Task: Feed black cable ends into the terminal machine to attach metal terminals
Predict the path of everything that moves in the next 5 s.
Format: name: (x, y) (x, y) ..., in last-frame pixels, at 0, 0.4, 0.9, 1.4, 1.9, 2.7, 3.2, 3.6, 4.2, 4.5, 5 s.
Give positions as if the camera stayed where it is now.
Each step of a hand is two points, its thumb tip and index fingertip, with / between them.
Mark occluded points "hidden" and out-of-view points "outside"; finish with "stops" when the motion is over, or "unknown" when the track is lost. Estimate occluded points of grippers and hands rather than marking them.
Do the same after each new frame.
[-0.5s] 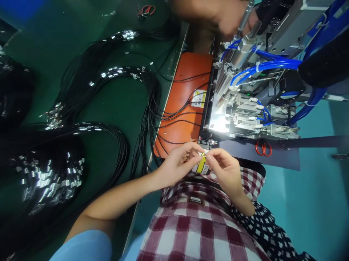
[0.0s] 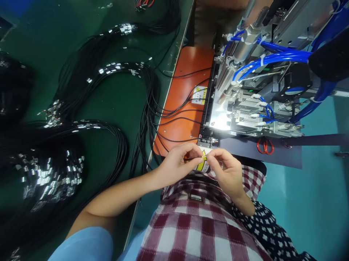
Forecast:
left hand: (205, 160)/(202, 158) (201, 156)/(203, 159) (201, 156)/(204, 159) (201, 157)/(205, 155) (203, 161)/(207, 159) (201, 152)/(205, 161) (203, 153)/(200, 166) (203, 154)/(204, 163) (204, 155)/(204, 157) stops
right hand: (209, 155)/(208, 159) (213, 154)/(210, 151) (214, 159)/(209, 156) (210, 165)/(206, 160) (208, 165)/(204, 162) (208, 158)/(206, 152) (209, 163)/(206, 156) (208, 163)/(206, 154) (209, 162)/(208, 153) (209, 163)/(208, 154) (208, 167)/(206, 158)

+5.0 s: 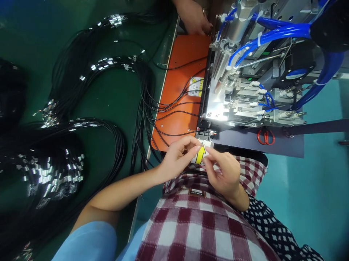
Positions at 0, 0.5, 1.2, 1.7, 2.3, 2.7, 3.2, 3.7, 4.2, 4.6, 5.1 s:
black cable with stripped end: (199, 145) (199, 146) (199, 145) (197, 146) (198, 163) (161, 168) (165, 167) (147, 177) (191, 131) (192, 131) (190, 127)
left hand: (201, 147)/(201, 148) (201, 148)/(202, 149) (201, 149)/(202, 149) (201, 145)/(199, 149) (200, 167)/(198, 168) (154, 181)/(157, 181) (164, 181)/(166, 171) (146, 175)/(147, 179) (186, 133)/(189, 131) (182, 137)/(188, 128) (179, 137)/(190, 126)
right hand: (207, 159)/(204, 149) (208, 156)/(204, 148) (206, 149)/(206, 149) (201, 150)/(201, 154) (211, 162)/(210, 162) (227, 161)/(226, 159) (231, 172)/(229, 172) (228, 160)/(225, 159) (216, 131)/(213, 136) (215, 130)/(214, 134) (220, 129)/(216, 133)

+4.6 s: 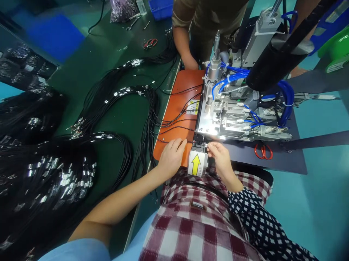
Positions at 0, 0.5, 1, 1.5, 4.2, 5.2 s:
black cable with stripped end: (189, 144) (187, 141) (185, 143) (185, 142) (177, 125) (177, 125)
left hand: (180, 149)/(186, 141) (177, 148)/(187, 139) (174, 147)/(183, 139) (175, 148)/(183, 138) (176, 150)/(184, 139) (171, 156)/(175, 157)
right hand: (208, 143)/(208, 146) (213, 142)/(210, 146) (225, 157)/(224, 159) (230, 160)/(228, 161) (339, 173)/outside (237, 188)/(237, 181)

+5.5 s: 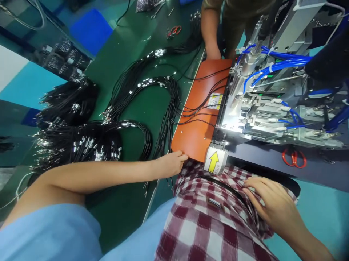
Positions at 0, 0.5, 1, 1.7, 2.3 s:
black cable with stripped end: (183, 161) (184, 166) (191, 169) (211, 162) (217, 154)
left hand: (177, 165)/(176, 171) (179, 171)/(181, 173) (183, 170)/(183, 174) (206, 165)/(207, 166) (222, 157)/(223, 158)
right hand: (246, 190)/(246, 184) (244, 190)/(245, 185) (243, 190)/(242, 187) (225, 166)/(224, 167) (226, 158)/(225, 163)

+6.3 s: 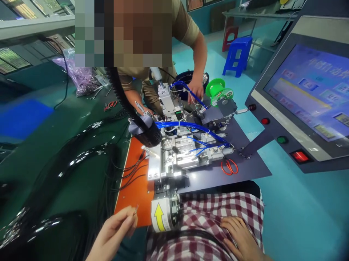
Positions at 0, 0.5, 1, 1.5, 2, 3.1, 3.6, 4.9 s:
black cable with stripped end: (135, 210) (140, 213) (140, 219) (141, 221) (141, 221) (149, 211) (150, 206) (155, 204)
left hand: (134, 214)/(130, 233) (137, 215)/(131, 232) (138, 219)/(133, 233) (138, 221)/(138, 237) (139, 222)/(139, 236) (145, 215)/(152, 214) (150, 209)/(152, 208) (155, 208)/(156, 206)
right hand: (228, 237)/(220, 228) (227, 239)/(220, 227) (227, 238)/(221, 226) (226, 237)/(221, 226) (226, 237)/(221, 226) (225, 236)/(221, 226) (176, 211)/(172, 209) (157, 208)/(161, 212)

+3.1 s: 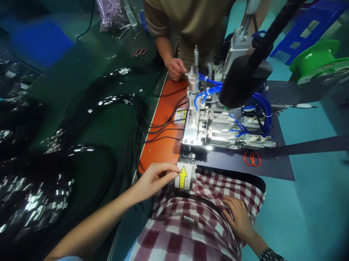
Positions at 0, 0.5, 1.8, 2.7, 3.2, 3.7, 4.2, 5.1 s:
black cable with stripped end: (179, 171) (181, 168) (185, 167) (187, 160) stops
left hand: (177, 173)/(180, 174) (181, 169)/(182, 169) (185, 170)/(186, 169) (185, 160)/(186, 162) stops
right hand: (224, 209)/(222, 201) (204, 180)/(201, 177) (187, 171)/(189, 175) (198, 160)/(196, 162) stops

